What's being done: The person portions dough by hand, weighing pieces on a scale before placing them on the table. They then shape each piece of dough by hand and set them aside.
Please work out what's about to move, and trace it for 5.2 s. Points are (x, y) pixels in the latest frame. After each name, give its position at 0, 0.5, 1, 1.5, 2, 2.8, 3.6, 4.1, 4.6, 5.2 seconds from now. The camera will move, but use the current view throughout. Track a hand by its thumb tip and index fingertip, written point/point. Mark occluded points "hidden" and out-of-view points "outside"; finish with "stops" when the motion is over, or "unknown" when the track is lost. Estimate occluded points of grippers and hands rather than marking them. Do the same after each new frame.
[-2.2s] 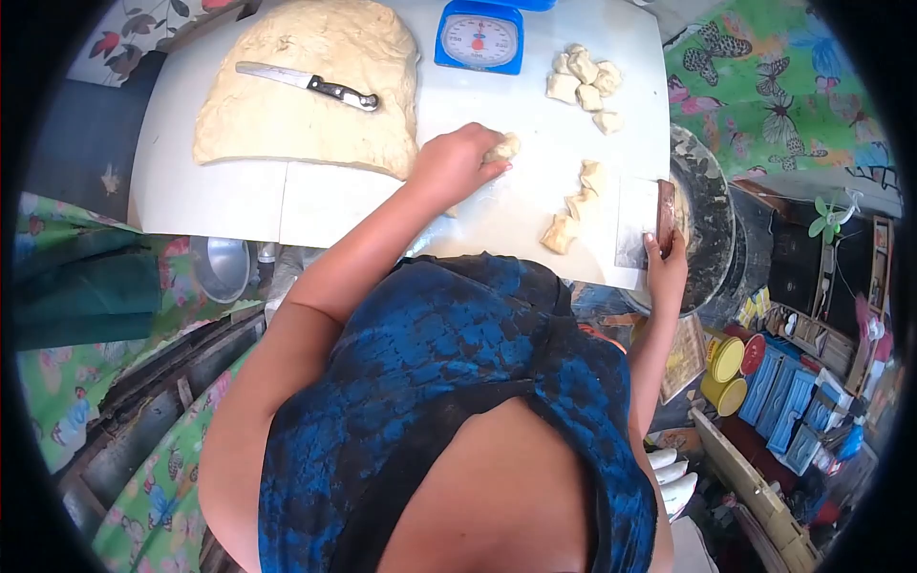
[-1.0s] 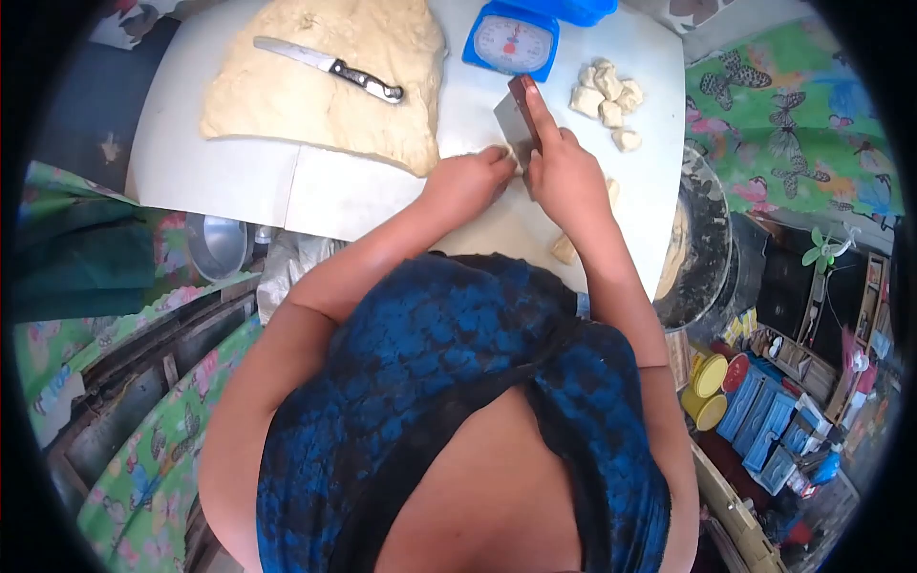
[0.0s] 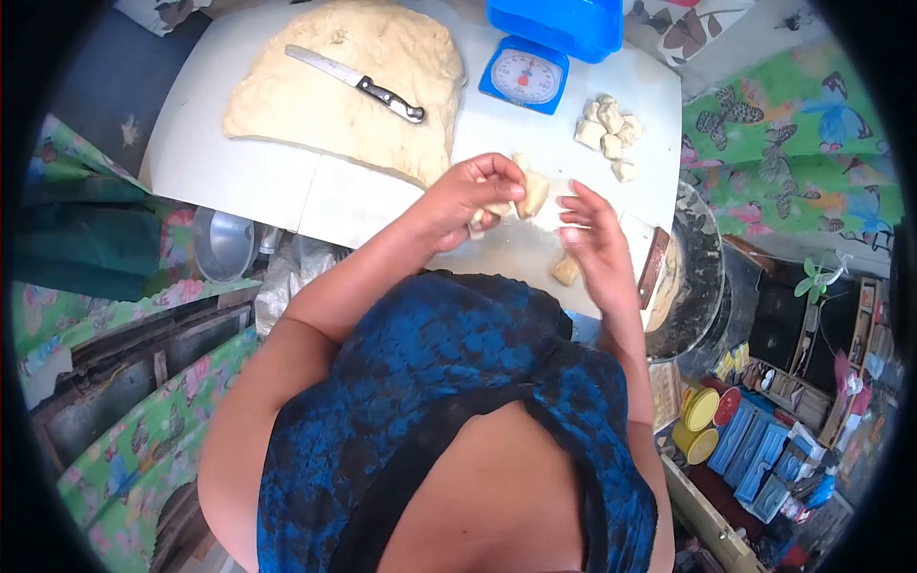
strip of dough: (490, 212) (445, 196) (454, 198) (470, 209) (452, 201) (453, 191) (463, 210) (459, 203) (433, 215) (435, 211)
dough chunk: (533, 193) (583, 1) (548, 10) stops
left hand: (518, 188)/(516, 183) (445, 169)/(460, 164) (454, 190)/(464, 171) (466, 208)/(481, 160) (445, 207)/(461, 166) (442, 198)/(460, 158) (471, 177)/(488, 176) (471, 194)/(475, 187) (440, 184)/(458, 188) (438, 180)/(459, 187)
right hand: (559, 232)/(572, 188) (586, 13)/outside (564, 4)/outside (484, 216)/(472, 185) (540, 193)/(523, 177) (487, 196)/(478, 177) (495, 188)/(481, 173) (488, 193)/(486, 178) (609, 15)/(609, 5) outside

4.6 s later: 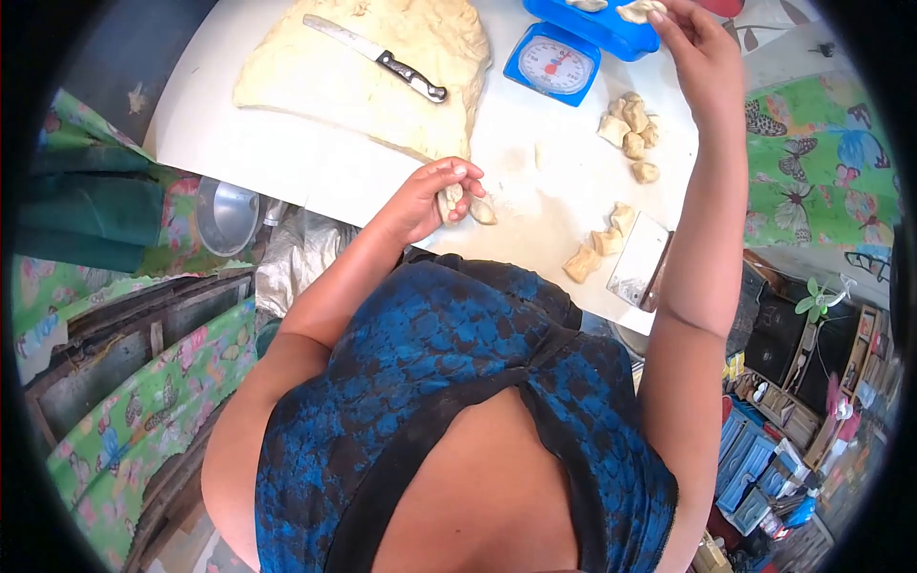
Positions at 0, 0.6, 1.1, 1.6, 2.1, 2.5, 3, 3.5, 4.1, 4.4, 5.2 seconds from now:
strip of dough: (450, 201) (452, 196) (451, 197) (452, 197) (457, 195) (476, 88) (474, 91) (460, 145) (468, 151) (473, 166) (458, 183)
left hand: (460, 169)/(478, 174) (458, 165)/(479, 173) (459, 165)/(482, 175) (459, 165)/(481, 174) (469, 166)/(489, 168) (520, 72)/(528, 59) (511, 77)/(512, 76) (473, 116)/(478, 117) (481, 129)/(485, 130) (494, 138)/(498, 146) (473, 165)/(473, 168)
right hand: (655, 17)/(654, 6) outside outside outside outside (545, 54)/(533, 29) (539, 68)/(526, 48) (623, 6)/outside (602, 41)/(604, 15) (501, 165)/(488, 128) (621, 34)/(614, 4)

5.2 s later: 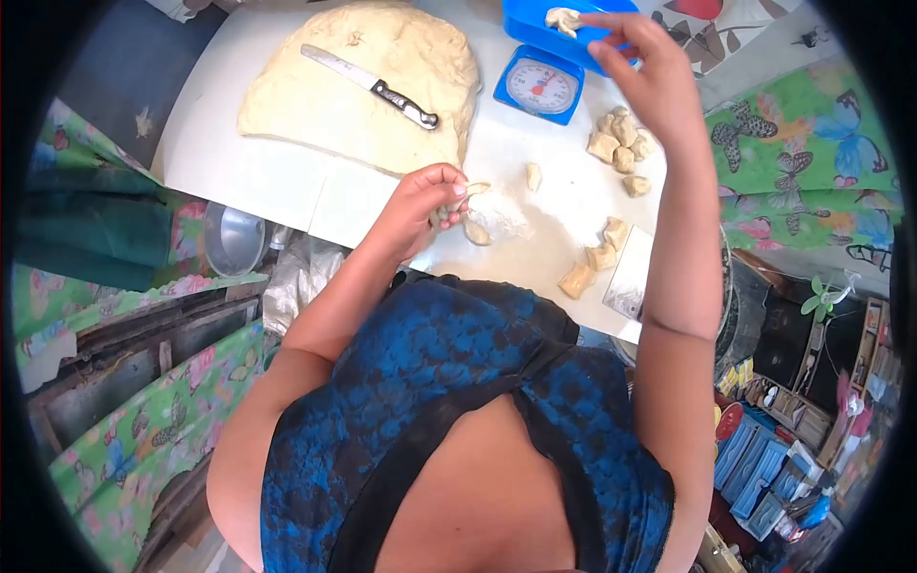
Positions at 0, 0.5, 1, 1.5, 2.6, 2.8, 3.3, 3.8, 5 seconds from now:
dough chunk: (563, 20) (563, 21) (644, 38) (701, 149) (659, 185) stops
dough chunk: (616, 232) (616, 232) (616, 232) (616, 232) (609, 214) (636, 127) (579, 17) (574, 16) (573, 22)
left hand: (463, 188)/(463, 191) (452, 188)/(450, 194) (451, 190)/(449, 195) (452, 188)/(450, 194) (439, 188)/(438, 190) (442, 187)/(451, 182) (439, 178)/(451, 190) stops
right hand: (595, 50)/(587, 21) (567, 28)/(546, 2) (657, 39)/(643, 16) (709, 156)/(712, 136) (613, 215)/(617, 200) (648, 128)/(651, 110) (586, 6)/outside (602, 3)/outside (569, 12)/outside

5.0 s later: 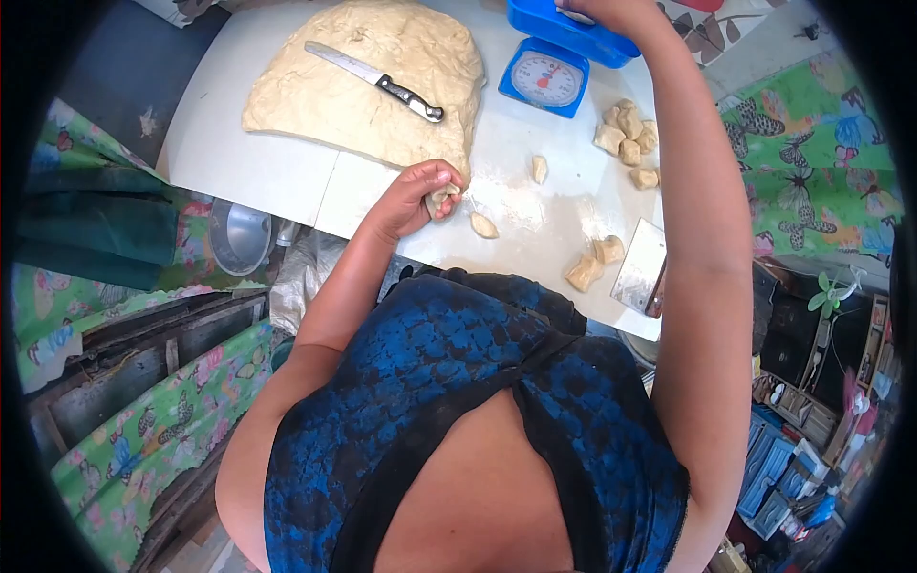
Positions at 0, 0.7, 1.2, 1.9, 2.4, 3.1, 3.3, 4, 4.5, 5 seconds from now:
strip of dough: (440, 198) (439, 198) (440, 198) (441, 197) (441, 198) (460, 228) (459, 227) (460, 248) (464, 232) (460, 212)
left hand: (447, 172)/(456, 184) (447, 173)/(457, 185) (448, 174)/(458, 185) (448, 173)/(457, 186) (447, 173)/(457, 185) (477, 212)/(484, 194) (481, 212)/(485, 208) (483, 231)/(482, 227) (483, 224)/(481, 219) (468, 188)/(473, 196)
right hand: (572, 5)/outside outside outside outside outside (480, 225)/(467, 205) (491, 224)/(484, 210) (495, 239)/(494, 227) (491, 237)/(489, 223) (615, 29)/(612, 5)

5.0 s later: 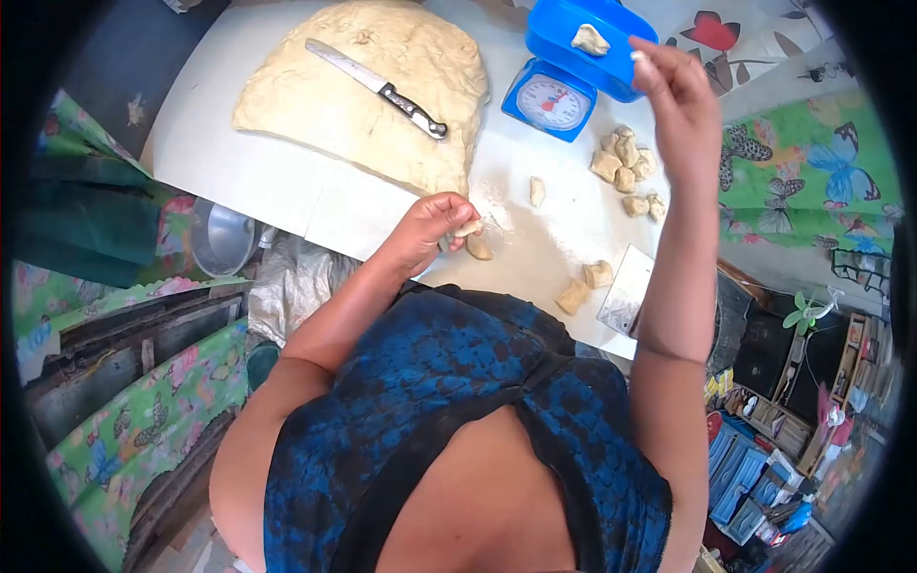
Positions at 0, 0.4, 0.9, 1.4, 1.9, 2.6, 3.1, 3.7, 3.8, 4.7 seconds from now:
strip of dough: (458, 233) (457, 228) (457, 224) (459, 225) (462, 226) (464, 206) (464, 206) (467, 201) (463, 206) (478, 227)
dough chunk: (590, 40) (590, 40) (590, 40) (590, 40) (590, 40) (590, 40) (590, 40) (588, 44) (588, 44) (722, 192)
left hand: (469, 211)/(472, 218) (461, 220)/(468, 212) (465, 213)/(469, 209) (466, 214)/(464, 208) (480, 219)/(483, 194) (489, 203)/(490, 201) (471, 190)/(476, 197) (479, 187)/(480, 195) (478, 187)/(479, 195) (500, 204)/(497, 212)
right hand: (637, 69)/(637, 43) (610, 28)/(608, 13) (623, 20)/(626, 21) (567, 102)/(565, 78) (495, 231)/(488, 215) (530, 181)/(524, 166) (596, 67)/(585, 43) (592, 57)/(584, 33) (592, 51)/(583, 19) (723, 200)/(730, 182)

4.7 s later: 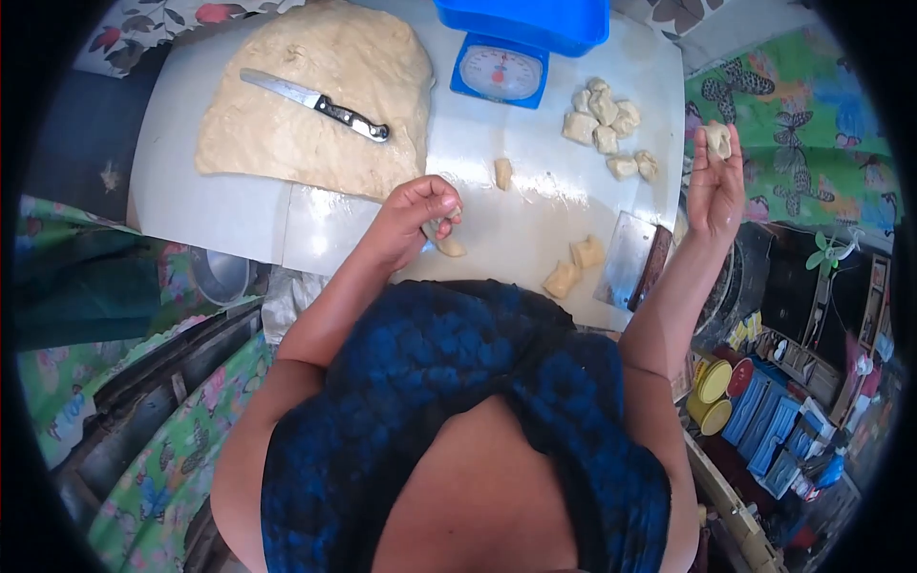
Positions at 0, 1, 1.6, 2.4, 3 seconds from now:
dough chunk: (718, 140) (629, 151) stops
dough chunk: (587, 252) (604, 212) outside outside outside
left hand: (453, 199)/(453, 208) (435, 196)/(449, 204) (433, 202)/(446, 211) (429, 209)/(444, 208) (420, 218)/(436, 198)
right hand: (720, 150)/(727, 127) (606, 228)/(600, 203) outside outside (598, 143)/(605, 119)

